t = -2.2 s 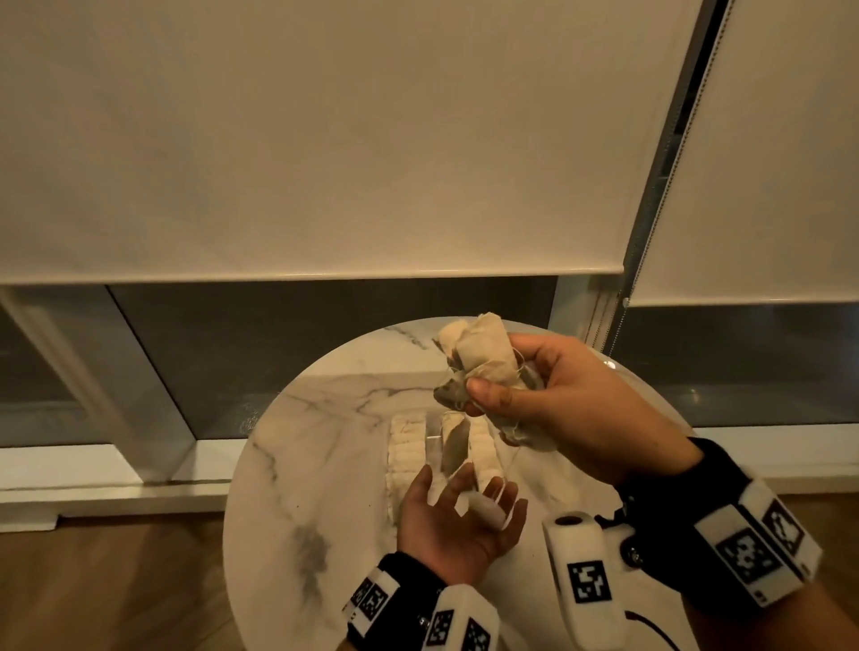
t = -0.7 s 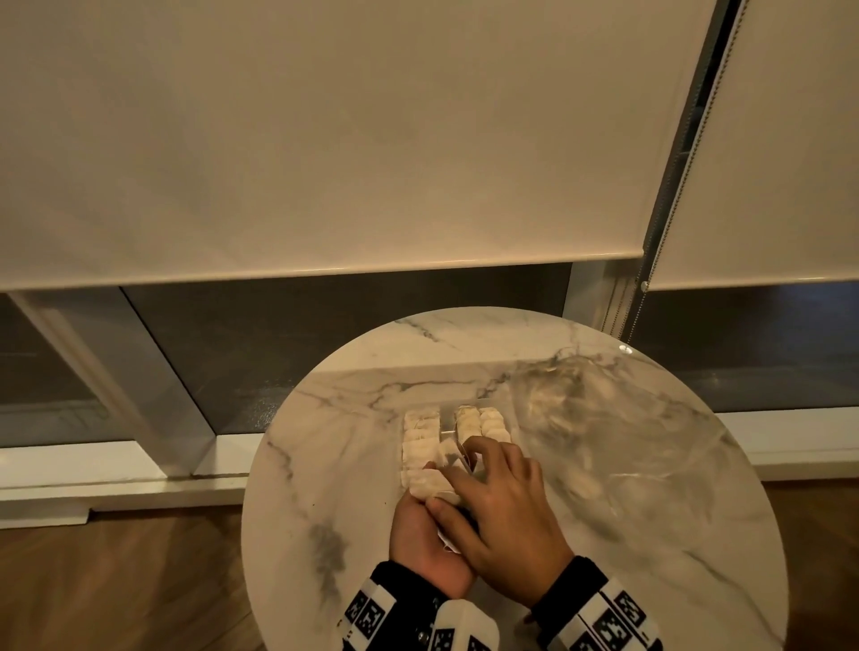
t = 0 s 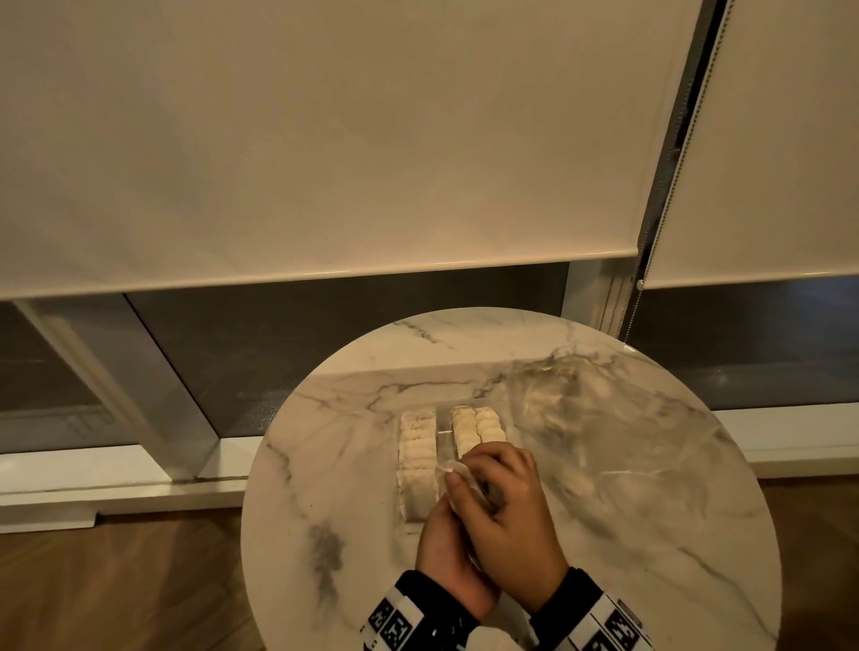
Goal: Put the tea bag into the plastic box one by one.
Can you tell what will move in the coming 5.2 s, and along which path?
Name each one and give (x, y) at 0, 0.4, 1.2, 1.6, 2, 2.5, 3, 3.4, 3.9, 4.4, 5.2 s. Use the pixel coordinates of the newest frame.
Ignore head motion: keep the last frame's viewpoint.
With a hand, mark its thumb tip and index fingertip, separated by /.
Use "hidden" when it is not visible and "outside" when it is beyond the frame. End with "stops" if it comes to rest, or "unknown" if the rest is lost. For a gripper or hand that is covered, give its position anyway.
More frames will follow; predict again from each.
bunch of tea bags: (452, 472) (461, 481) (430, 512) (383, 506) (414, 508) (416, 504) (372, 493) (369, 492) (378, 501) (391, 506) (452, 512)
white tea bag: hidden hidden (463, 447) (482, 444) (439, 462) (459, 449) (471, 467) (466, 478) (458, 466) (465, 462) hidden
right hand: (454, 477)/(447, 475) (449, 475)/(447, 476) (479, 436)/(473, 437) (487, 433)/(481, 425) (445, 451)/(442, 432) (473, 438)/(466, 430) (475, 460)/(466, 462) (475, 462)/(469, 460) (465, 443)/(461, 444) (474, 440)/(469, 441) (469, 487)/(467, 486)

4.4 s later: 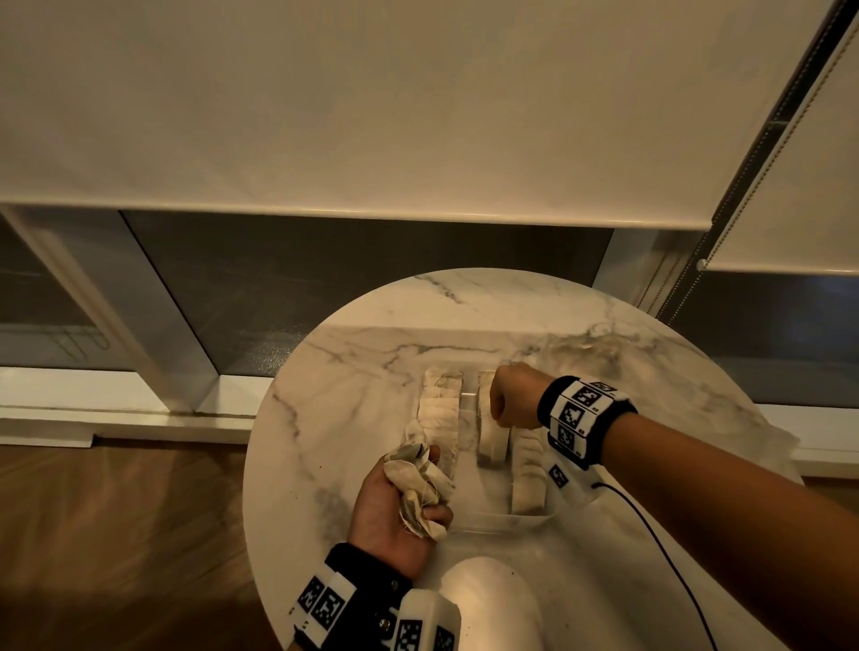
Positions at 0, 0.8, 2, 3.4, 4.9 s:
bunch of tea bags: (417, 487) (489, 504) (508, 531) (410, 477) (380, 476)
white tea bag: hidden hidden (541, 490) (570, 428) (485, 377)
left hand: (425, 451)/(434, 452) (495, 460)/(526, 467) (515, 465)/(553, 488) (409, 430)/(430, 444) (373, 432)/(393, 442)
right hand: (505, 418)/(499, 418) (517, 482)/(516, 482) (522, 457)/(519, 464) (561, 424)/(573, 392) (481, 357)/(481, 353)

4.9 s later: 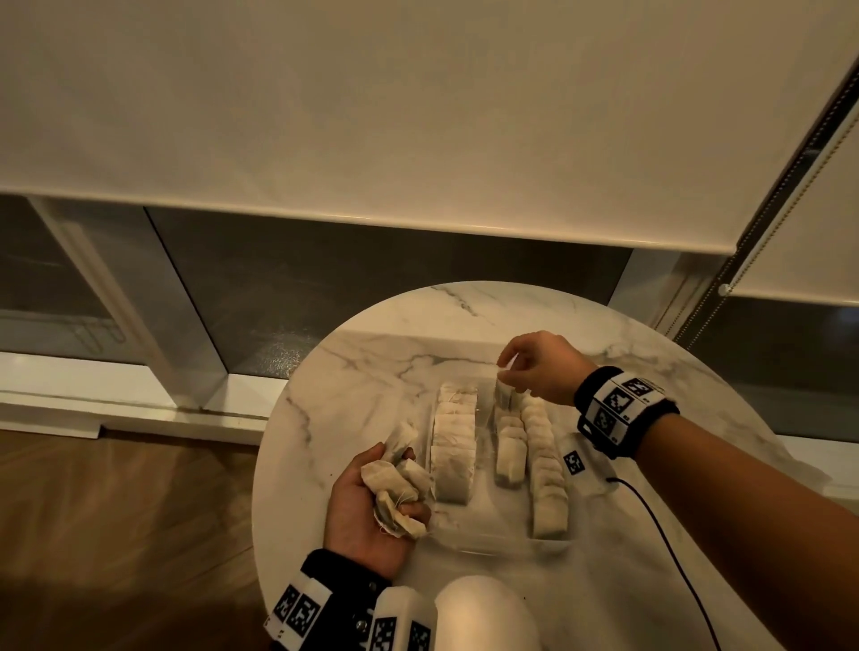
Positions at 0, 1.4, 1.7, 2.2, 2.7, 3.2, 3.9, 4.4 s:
bunch of tea bags: (395, 489) (401, 489) (401, 488) (400, 489) (401, 489) (399, 488) (439, 493) (459, 509)
white tea bag: (506, 393) (483, 399) (483, 399) (482, 398) (484, 417) (487, 399) stops
white tea bag: hidden hidden hidden hidden hidden hidden (452, 444) (483, 453)
left hand: (390, 443)/(410, 455) (391, 446)/(414, 456) (390, 447)/(413, 456) (389, 448)/(411, 456) (390, 449)/(414, 458) (389, 447)/(413, 459) (438, 442)/(455, 466) (468, 446)/(488, 454)
right hand: (499, 372)/(500, 368) (491, 388)/(486, 385) (491, 386)/(488, 377) (498, 383)/(493, 374) (495, 405)/(481, 405) (511, 383)/(489, 388) (500, 383)/(496, 406) (493, 447)/(494, 434)

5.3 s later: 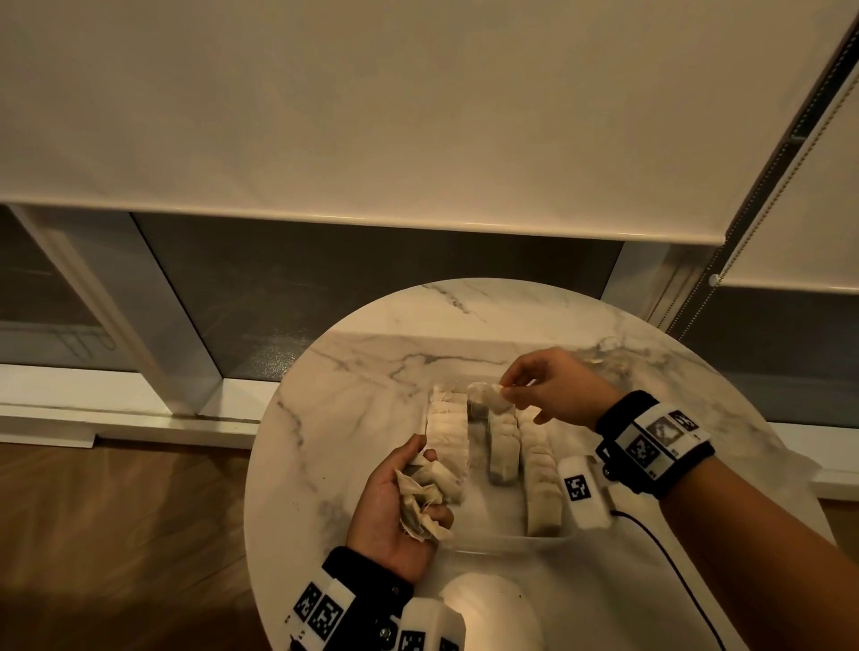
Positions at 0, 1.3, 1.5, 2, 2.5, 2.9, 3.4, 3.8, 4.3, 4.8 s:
bunch of tea bags: (425, 502) (414, 500) (415, 501) (420, 496) (468, 512) (483, 530) (469, 526) (443, 509) (434, 509) (432, 510)
white tea bag: (494, 397) (476, 409) (476, 409) (483, 410) (483, 410) (483, 410) hidden hidden hidden hidden
white tea bag: hidden hidden hidden hidden (471, 488) (487, 497) (523, 441) (522, 409) (484, 412) (479, 418)
left hand: (427, 438)/(434, 459) (414, 444)/(416, 465) (417, 444)/(417, 466) (431, 453)/(431, 457) (473, 468)/(481, 451) (481, 467)/(506, 472) (485, 467)/(483, 462) (452, 459)/(461, 462) (441, 463)/(454, 465) (439, 463)/(453, 459)
right hand: (505, 388)/(503, 388) (489, 396)/(481, 405) (491, 405)/(472, 408) (508, 394)/(497, 385) (498, 475)/(494, 456) (470, 486)/(472, 477) (526, 416)/(523, 421) (525, 402)/(521, 377) (493, 411)/(484, 400) (483, 409)/(477, 405)

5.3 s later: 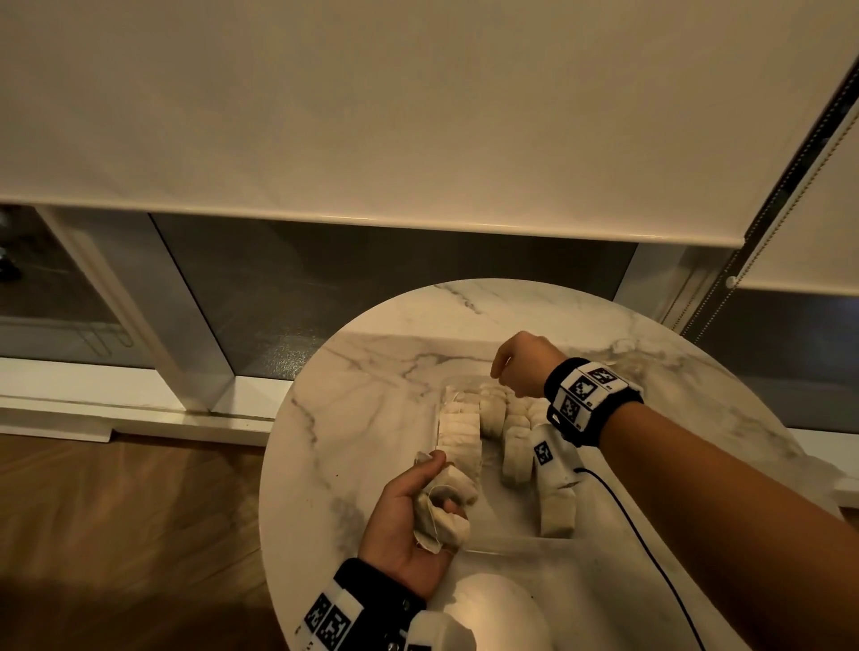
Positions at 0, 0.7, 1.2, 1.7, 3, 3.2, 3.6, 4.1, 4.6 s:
bunch of tea bags: (443, 506) (441, 503) (444, 500) (466, 513) (463, 510) (458, 508) (451, 508) stops
white tea bag: hidden hidden hidden (480, 476) (531, 475) (520, 468) (509, 452) (494, 425) (494, 424)
left hand: (449, 459)/(458, 468) (443, 456)/(455, 472) (431, 456)/(454, 456) (464, 462)/(484, 459) (462, 464)/(477, 462) (457, 463)/(470, 456) (449, 460)/(464, 455) stops
right hand: (508, 374)/(495, 379) (509, 397)/(491, 404) (485, 447)/(474, 450) (495, 474)/(496, 479) (523, 449)/(523, 452) (515, 454)/(524, 458) (510, 436)/(504, 426) (505, 417)/(504, 417) (505, 409)/(510, 406)

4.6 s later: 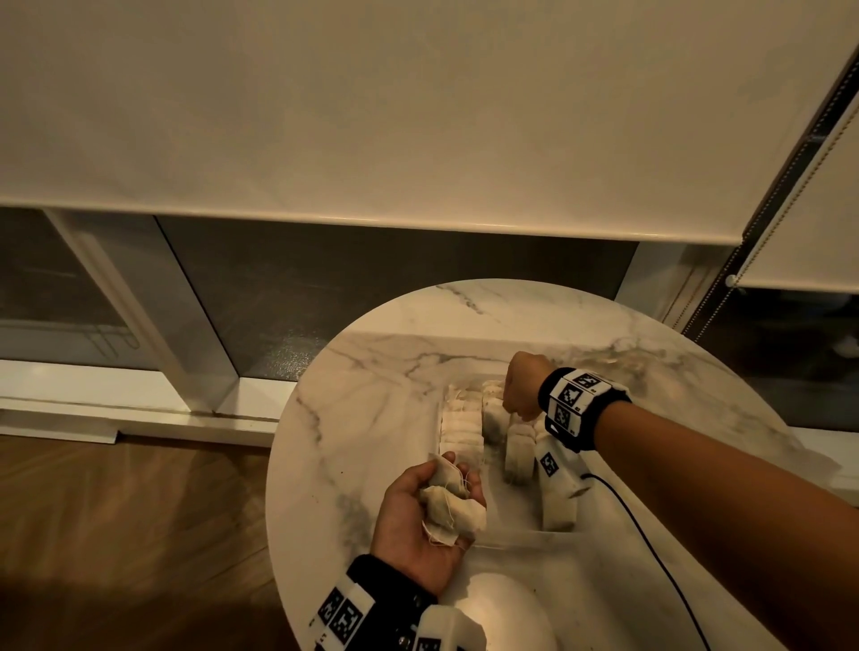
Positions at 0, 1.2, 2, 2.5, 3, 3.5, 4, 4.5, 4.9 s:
bunch of tea bags: (451, 505) (484, 517) (506, 541) (460, 511) (458, 512) (454, 511) (454, 513) (462, 503) (482, 498)
white tea bag: hidden (484, 471) (531, 467) (532, 412) (520, 468) (510, 475) (515, 484) (524, 473) hidden
left hand: (446, 456)/(465, 453) (468, 456)/(497, 447) (524, 474)/(526, 467) (469, 459)/(473, 461) (463, 460)/(468, 463) (460, 459)/(465, 462) (461, 459)/(468, 460) (464, 452)/(473, 453) (481, 461)/(502, 446)
right hand: (507, 406)/(512, 404) (490, 449)/(494, 458) (529, 438)/(529, 442) (541, 405)/(544, 408) (531, 457)/(525, 455) (516, 455)/(494, 458) (515, 472)/(490, 471) (517, 435)/(498, 426) (519, 464)/(518, 458)

